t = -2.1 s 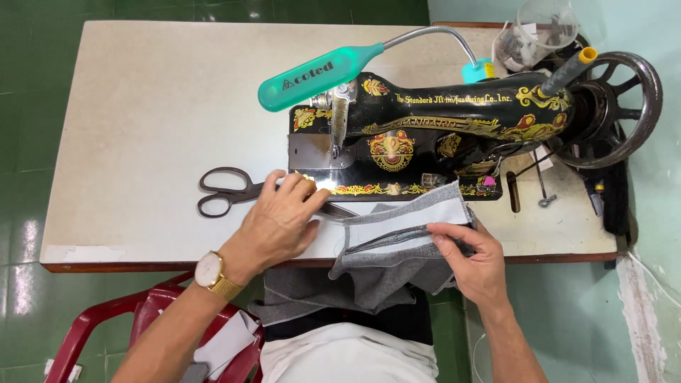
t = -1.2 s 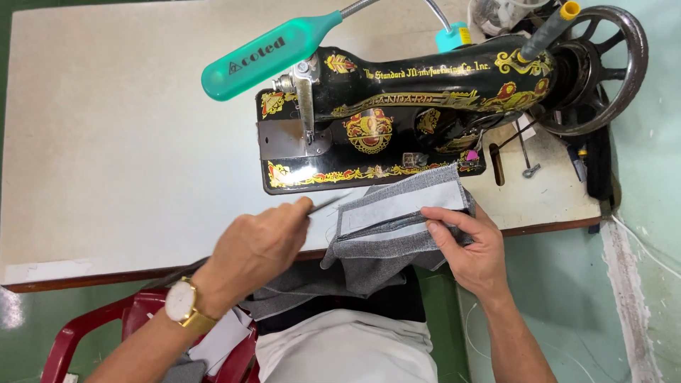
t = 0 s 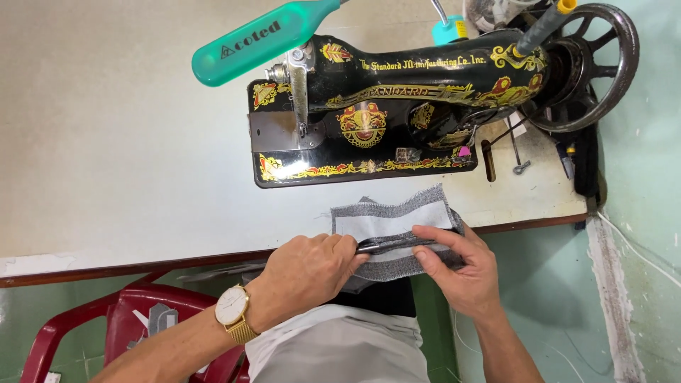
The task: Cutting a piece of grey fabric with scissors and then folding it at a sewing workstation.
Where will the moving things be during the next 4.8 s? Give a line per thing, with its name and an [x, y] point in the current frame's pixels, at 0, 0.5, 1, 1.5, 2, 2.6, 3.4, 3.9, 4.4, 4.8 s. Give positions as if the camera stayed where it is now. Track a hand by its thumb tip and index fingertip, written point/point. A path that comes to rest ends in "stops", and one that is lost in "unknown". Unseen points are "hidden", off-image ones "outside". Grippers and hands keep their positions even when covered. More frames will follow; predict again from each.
large black tailor's scissors: [298, 257] [302, 255] [294, 262] [292, 253] [287, 253] [360, 258] [347, 246] [345, 241] stops
grey fabric piece with white interfacing: [394, 235] [399, 237] [394, 242] [393, 240] [399, 240] [384, 239] [391, 260] stops
left hand: [365, 261]/[338, 260] [367, 260]/[336, 260] [370, 266]/[338, 266] [366, 262]/[334, 260] [364, 258]/[337, 251] [415, 257]/[400, 256] [395, 239]/[377, 248] [394, 235]/[372, 245] [401, 236]/[382, 246] [400, 235]/[378, 244]
right hand: [418, 250]/[418, 231] [419, 259]/[425, 235] [412, 264]/[417, 240] [408, 267]/[418, 241] [416, 257]/[429, 235] [401, 271]/[424, 231] [401, 267]/[408, 251] [401, 266]/[403, 252] [404, 270]/[398, 255] [402, 268]/[398, 258]

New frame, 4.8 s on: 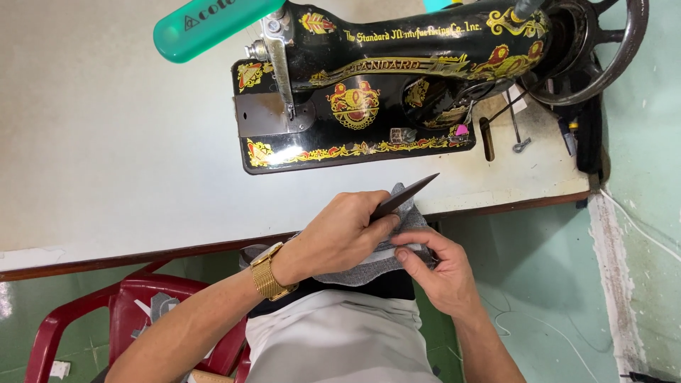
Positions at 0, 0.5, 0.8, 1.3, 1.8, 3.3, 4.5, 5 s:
large black tailor's scissors: [343, 227] [339, 241] [318, 267] [310, 265] [308, 262] [304, 256] [302, 256] [298, 244]
grey fabric piece with white interfacing: [385, 248] [441, 208] [415, 214] [417, 217] [412, 218] [408, 218] stops
left hand: [395, 219]/[372, 229] [389, 233]/[382, 224] [389, 251]/[372, 247] [376, 241]/[371, 231] [384, 241]/[370, 236] [391, 250]/[362, 232] [398, 254]/[362, 254] [392, 248]/[356, 248]
right hand: [399, 252]/[394, 242] [468, 239]/[480, 220] [442, 240]/[454, 219] [442, 249]/[454, 227] [440, 250]/[450, 227] [432, 249]/[451, 224] [429, 254]/[445, 230] [424, 253]/[442, 230]

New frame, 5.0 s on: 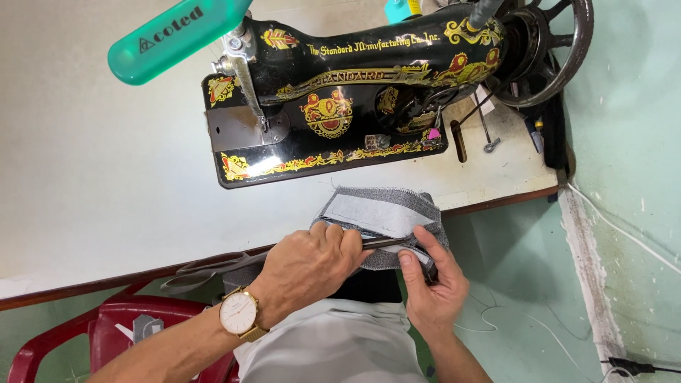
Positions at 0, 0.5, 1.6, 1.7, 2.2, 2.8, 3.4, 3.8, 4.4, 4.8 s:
large black tailor's scissors: [279, 256] [279, 261] [281, 257] [279, 261] [266, 267] [263, 258] [261, 249] [270, 249] stops
grey fabric piece with white interfacing: [383, 226] [384, 225] [385, 223] [389, 222] [390, 230] [390, 235] [387, 234] [382, 230] [392, 236] [393, 238]
left hand: [372, 254]/[337, 256] [374, 254]/[344, 243] [373, 250]/[342, 241] [370, 252]/[340, 236] [367, 249]/[347, 233] [366, 253]/[339, 242] [363, 253]/[326, 253] [359, 240]/[332, 246] [357, 242]/[334, 240] [361, 247]/[337, 239]
right hand: [405, 257]/[421, 233] [406, 255]/[424, 228] [404, 251]/[422, 224] [409, 248]/[427, 220] [411, 248]/[418, 218] [406, 259]/[405, 228] [402, 259]/[401, 229] [421, 234]/[396, 222] [414, 246]/[400, 215] [413, 248]/[398, 216]

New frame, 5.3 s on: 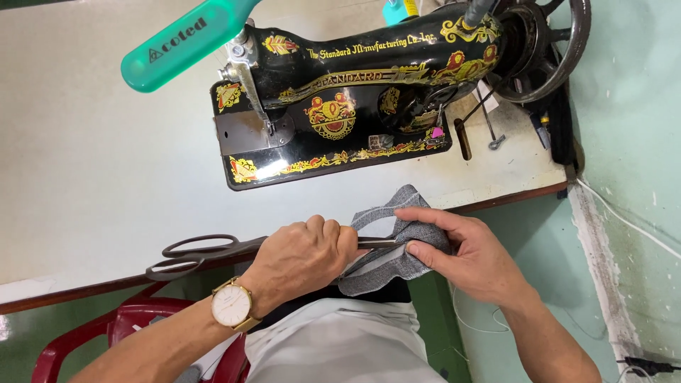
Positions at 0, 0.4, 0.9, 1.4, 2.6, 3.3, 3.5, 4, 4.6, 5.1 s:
large black tailor's scissors: [266, 246] [265, 239] [271, 233] [270, 226] [271, 183] stops
grey fabric piece with white interfacing: [392, 238] [389, 239] [391, 239] [386, 238] [407, 263] [395, 261] [393, 315] [396, 257] [392, 253] [483, 266]
left hand: [358, 243]/[331, 246] [354, 241]/[330, 238] [357, 239]/[338, 224] [354, 233]/[338, 213] [384, 241]/[374, 251] [351, 281]/[366, 273] [357, 302]/[378, 304] [368, 257]/[380, 249] [380, 242]/[382, 223] [448, 263]/[457, 239]
right hand: [412, 247]/[398, 216] [410, 248]/[401, 213] [414, 248]/[406, 211] [412, 239]/[407, 203] [478, 300]/[435, 265] [478, 260]/[419, 277] [477, 253]/[423, 295] [425, 241]/[399, 238] [423, 249]/[408, 233] [490, 283]/[510, 291]

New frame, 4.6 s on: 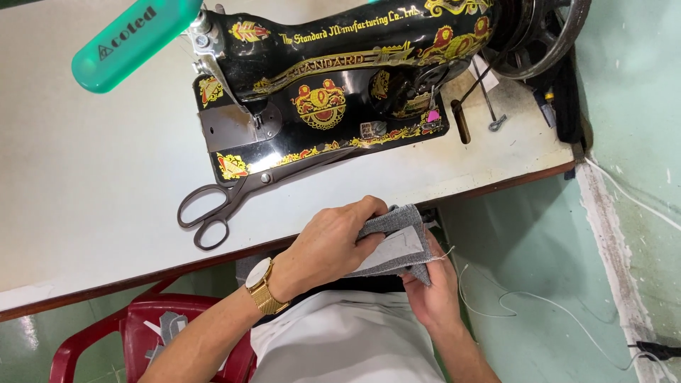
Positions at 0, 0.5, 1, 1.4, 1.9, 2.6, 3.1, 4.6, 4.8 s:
grey fabric piece with white interfacing: [392, 245] [485, 257] [401, 235] [397, 239] [393, 242] [389, 243] [382, 238] [388, 228] [379, 230]
left hand: [377, 234]/[379, 215] [445, 258]/[454, 232] [393, 228]/[398, 205] [390, 219]/[395, 205] [389, 216]/[396, 202] [390, 216]/[396, 203] [384, 209]/[393, 199] [367, 228]/[368, 208] [342, 203]/[342, 183]
right hand: [424, 239]/[408, 223] [495, 273]/[516, 281] [418, 245]/[425, 234] [414, 243]/[416, 227] [416, 250]/[411, 231] [409, 248]/[407, 225] [403, 247]/[406, 217] [409, 230]/[423, 230] [405, 229]/[412, 223]

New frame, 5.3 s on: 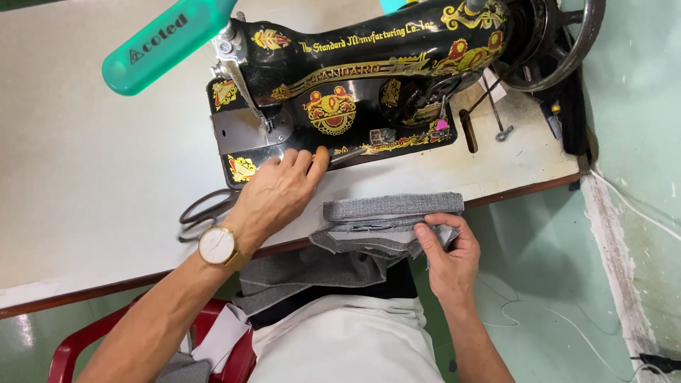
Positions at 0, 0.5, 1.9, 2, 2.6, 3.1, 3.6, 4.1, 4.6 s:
large black tailor's scissors: [266, 187] [274, 260] [291, 260] [292, 259] [291, 259] [291, 261] [295, 268] stops
left hand: [307, 179]/[322, 156] [342, 252]/[344, 240] [377, 259]/[346, 259] [377, 258]/[345, 259] [377, 258]/[346, 258] [376, 250]/[345, 256] [383, 251]/[354, 256] [383, 252]/[352, 255] [376, 249]/[347, 255]
right hand: [418, 230]/[428, 223] [416, 232]/[424, 223] [407, 255]/[417, 237] [405, 254]/[417, 236] [398, 256]/[415, 237] [414, 242]/[413, 228] [417, 244]/[427, 234] [412, 244]/[423, 238] [412, 235]/[420, 228]

